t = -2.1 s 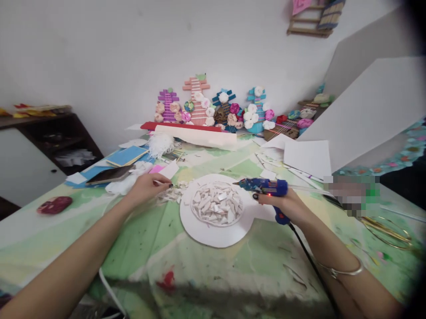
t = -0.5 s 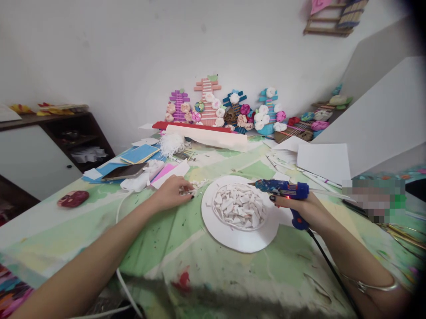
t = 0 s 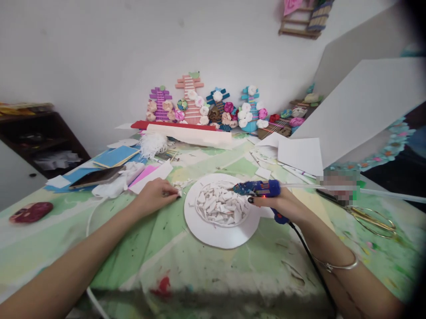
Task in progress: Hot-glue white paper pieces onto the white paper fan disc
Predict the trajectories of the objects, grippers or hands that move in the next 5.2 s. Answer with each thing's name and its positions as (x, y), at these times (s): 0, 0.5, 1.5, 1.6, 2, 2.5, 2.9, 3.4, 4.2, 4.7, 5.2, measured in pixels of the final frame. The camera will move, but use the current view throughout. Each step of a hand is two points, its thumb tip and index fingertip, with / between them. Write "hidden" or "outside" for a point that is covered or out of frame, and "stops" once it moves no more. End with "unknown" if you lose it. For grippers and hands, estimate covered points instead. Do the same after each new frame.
blue hot glue gun: (261, 189) (260, 190) (259, 193) (260, 193) (261, 195) (260, 195) (261, 193) (267, 191) (291, 173) (289, 174) (285, 175)
small white paper piece: (180, 192) (180, 194) (181, 194) (180, 193) (181, 188) (216, 193) (227, 197) (230, 196) hidden hidden (228, 197)
left hand: (179, 195)/(179, 195) (178, 195)/(181, 193) (177, 195)/(184, 196) (176, 194)/(183, 195) (178, 190)/(182, 187) (212, 195)/(217, 192) (222, 197)/(227, 194) (226, 198)/(229, 197) (225, 201)/(231, 209) (221, 203)/(232, 206) (222, 195)/(231, 198)
right hand: (252, 199)/(247, 192) (252, 201)/(247, 195) (255, 207)/(251, 202) (256, 207)/(250, 202) (258, 209)/(249, 205) (258, 209)/(257, 208) (257, 207)/(254, 204) (260, 203)/(258, 200) (275, 179)/(281, 183) (274, 181)/(276, 181) (270, 182)/(273, 183)

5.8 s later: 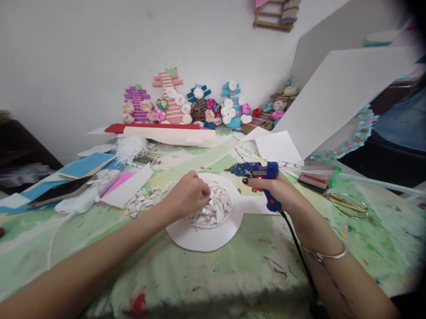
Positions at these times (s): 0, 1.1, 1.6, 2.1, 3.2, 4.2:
blue hot glue gun: (259, 172) (258, 171) (252, 175) (251, 176) (249, 177) (247, 181)
small white paper piece: hidden hidden hidden hidden (145, 182) (198, 188)
left hand: (208, 196)/(210, 200) (180, 180)/(182, 181) (145, 186)/(152, 183) (125, 199)/(135, 195) (142, 185)/(147, 180) (198, 192)/(196, 188)
right hand: (246, 182)/(250, 182) (246, 182)/(248, 181) (242, 185)/(243, 183) (241, 186)/(241, 184) (239, 188)/(240, 187) (234, 195)/(233, 190)

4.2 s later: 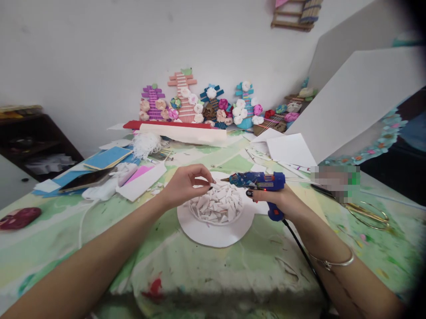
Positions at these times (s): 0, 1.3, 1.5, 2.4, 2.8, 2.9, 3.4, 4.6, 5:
left hand: (213, 188)/(212, 184) (214, 183)/(212, 178) (212, 181)/(210, 178) (211, 187)/(219, 190) (209, 190)/(220, 194) (208, 190)/(220, 195) (206, 190)/(219, 195) (150, 203)/(154, 196) (152, 191)/(155, 189)
right hand: (248, 194)/(246, 189) (248, 196)/(238, 181) (248, 196)/(238, 182) (254, 186)/(257, 189) (255, 185)/(257, 188) (255, 185)/(257, 188) (254, 186)/(256, 189) (252, 188)/(253, 189) (252, 188)/(253, 189)

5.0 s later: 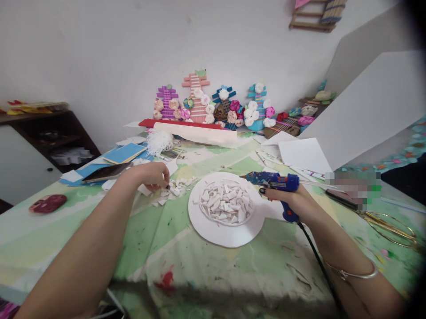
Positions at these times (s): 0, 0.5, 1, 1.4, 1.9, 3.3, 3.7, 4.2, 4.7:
blue hot glue gun: (276, 183) (276, 182) (276, 182) (274, 183) (271, 187) (273, 191) (283, 183) stops
small white paper piece: hidden hidden hidden (195, 176) (221, 181) (224, 180) (215, 180) (219, 190) hidden
left hand: (165, 188)/(168, 185) (170, 192)/(165, 192) (173, 182)/(171, 183) (197, 176)/(193, 174) (220, 186)/(222, 181) (226, 185)/(225, 180) (215, 182)/(216, 180) (216, 189)/(219, 193) (213, 189)/(218, 199)
right hand: (265, 191)/(265, 192) (265, 192)/(263, 191) (264, 192)/(267, 193) (263, 193)/(259, 187) (258, 197)/(253, 185) (258, 202)/(252, 196) (265, 192)/(263, 189) (267, 189)/(265, 184) (266, 189)/(266, 184)

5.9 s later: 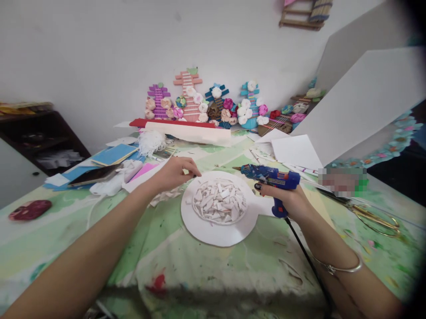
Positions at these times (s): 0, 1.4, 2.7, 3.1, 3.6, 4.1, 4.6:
blue hot glue gun: (274, 177) (269, 180) (262, 189) (264, 187) (272, 180) stops
small white paper piece: hidden (165, 189) (216, 184) (215, 179) (207, 184) hidden hidden
left hand: (193, 176)/(199, 177) (161, 189)/(164, 189) (220, 189)/(214, 184) (216, 183)/(213, 178) (206, 184)/(208, 185) (204, 188)/(211, 194) (204, 189)/(210, 196)
right hand: (257, 187)/(254, 175) (254, 190)/(251, 180) (248, 201)/(244, 198) (249, 198)/(245, 193) (255, 187)/(250, 179) (255, 187)/(252, 183) (254, 188)/(252, 186)

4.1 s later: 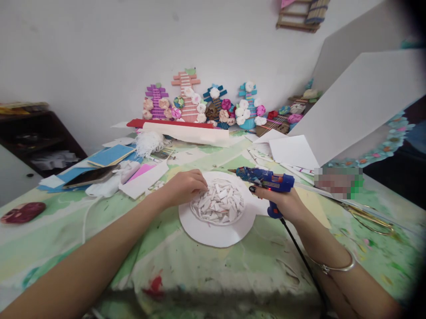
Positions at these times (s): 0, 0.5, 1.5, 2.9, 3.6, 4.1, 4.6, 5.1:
blue hot glue gun: (269, 180) (267, 181) (268, 180) (265, 181) (265, 182) (262, 184) (261, 188) (260, 190)
small white paper piece: hidden hidden hidden hidden hidden (202, 176) (214, 184) (215, 185)
left hand: (201, 189)/(209, 195) (202, 190)/(208, 197) (205, 191)/(209, 191) (152, 184)/(158, 185) (156, 181)/(158, 180) (200, 177)/(199, 174) (212, 186)/(211, 182) (214, 186)/(213, 181)
right hand: (252, 188)/(249, 184) (251, 189)/(250, 187) (251, 188)/(247, 182) (250, 191)/(246, 182) (250, 189)/(242, 176) (248, 194)/(244, 184) (246, 201)/(241, 193) (245, 202)/(243, 198)

